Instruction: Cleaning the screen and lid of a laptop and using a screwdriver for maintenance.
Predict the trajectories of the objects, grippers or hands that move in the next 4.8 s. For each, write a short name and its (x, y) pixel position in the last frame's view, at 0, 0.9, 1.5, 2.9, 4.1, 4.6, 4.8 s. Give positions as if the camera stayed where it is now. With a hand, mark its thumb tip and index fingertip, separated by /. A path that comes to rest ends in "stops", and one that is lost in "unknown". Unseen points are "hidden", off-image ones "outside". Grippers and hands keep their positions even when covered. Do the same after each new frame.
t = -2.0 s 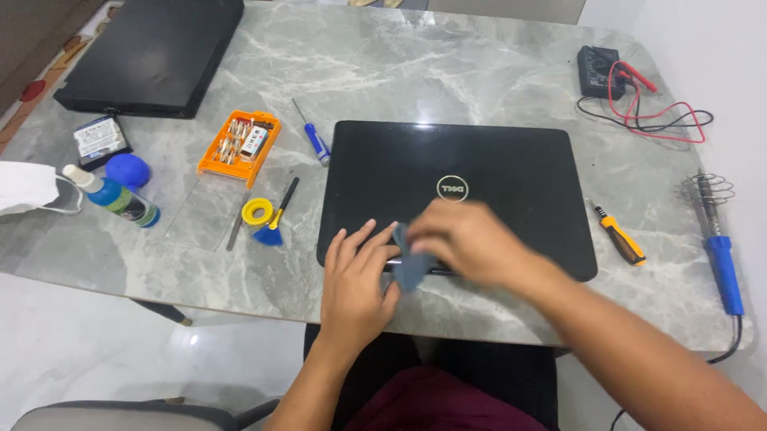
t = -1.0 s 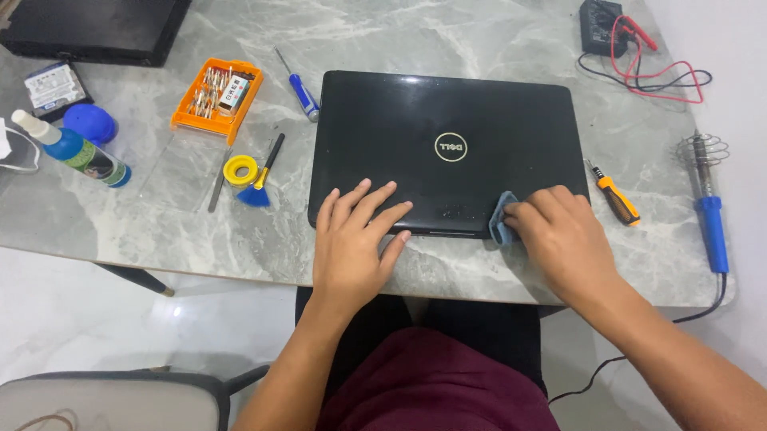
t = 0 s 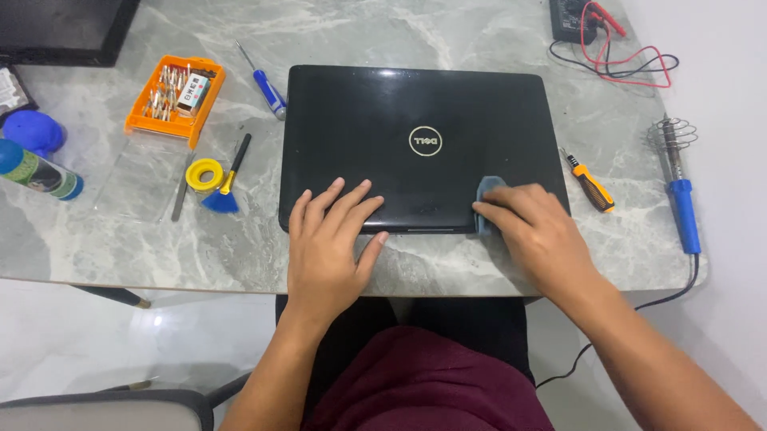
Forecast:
blue-gray cleaning cloth: (489, 204) (530, 244) (457, 269) (412, 204) (318, 209) (476, 189) (510, 166)
left hand: (388, 233)/(380, 200) (431, 271)/(431, 239) (454, 269)/(464, 258) (322, 228)/(288, 196) (317, 231)/(294, 199) (313, 226)/(295, 198) (323, 225)/(315, 199)
right hand: (494, 213)/(479, 211) (537, 236)/(545, 221) (481, 299)/(474, 273) (420, 215)/(417, 206) (329, 217)/(324, 211) (497, 204)/(484, 197) (518, 173)/(513, 158)

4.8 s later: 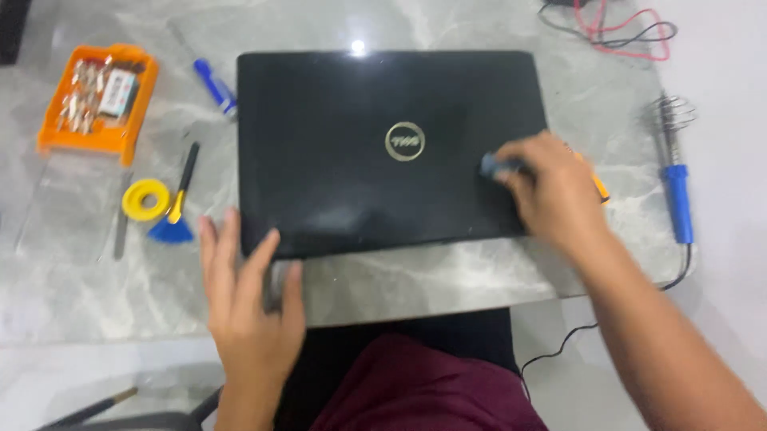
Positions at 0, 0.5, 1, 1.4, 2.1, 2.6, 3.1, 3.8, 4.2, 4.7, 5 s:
blue-gray cleaning cloth: (496, 166) (530, 156) (520, 68) (491, 189) (486, 113) (458, 81) (451, 221) (393, 94) (392, 203) (343, 107) (365, 244)
left hand: (288, 263)/(276, 236) (479, 274)/(478, 218) (482, 263)/(487, 231) (358, 267)/(363, 247) (300, 251)/(275, 212) (305, 246)/(282, 214) (301, 247)/(278, 212) (303, 249)/(278, 217) (302, 243)/(277, 211) (296, 250)/(271, 218) (295, 248)/(270, 216)
right hand: (505, 174)/(499, 158) (542, 168)/(533, 154) (520, 80)/(529, 66) (503, 196)/(496, 187) (495, 128)/(493, 116) (460, 91)/(465, 77) (470, 227)/(454, 213) (405, 103)/(397, 96) (410, 203)/(394, 193) (356, 109)/(347, 101) (410, 241)/(367, 232)

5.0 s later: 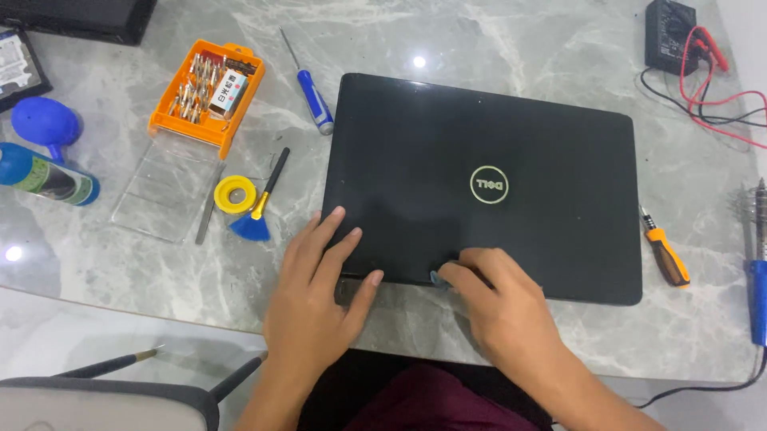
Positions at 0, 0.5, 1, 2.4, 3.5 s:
blue-gray cleaning cloth: (440, 278) (401, 88) (358, 211) (466, 89) (352, 260)
left hand: (377, 270)/(360, 235) (377, 284)/(291, 211) (366, 285)/(276, 196) (363, 285)/(277, 201) (363, 285)/(284, 203)
right hand: (485, 285)/(445, 267) (406, 92)/(402, 87) (380, 205)/(365, 210) (464, 101)/(461, 86) (361, 274)/(352, 257)

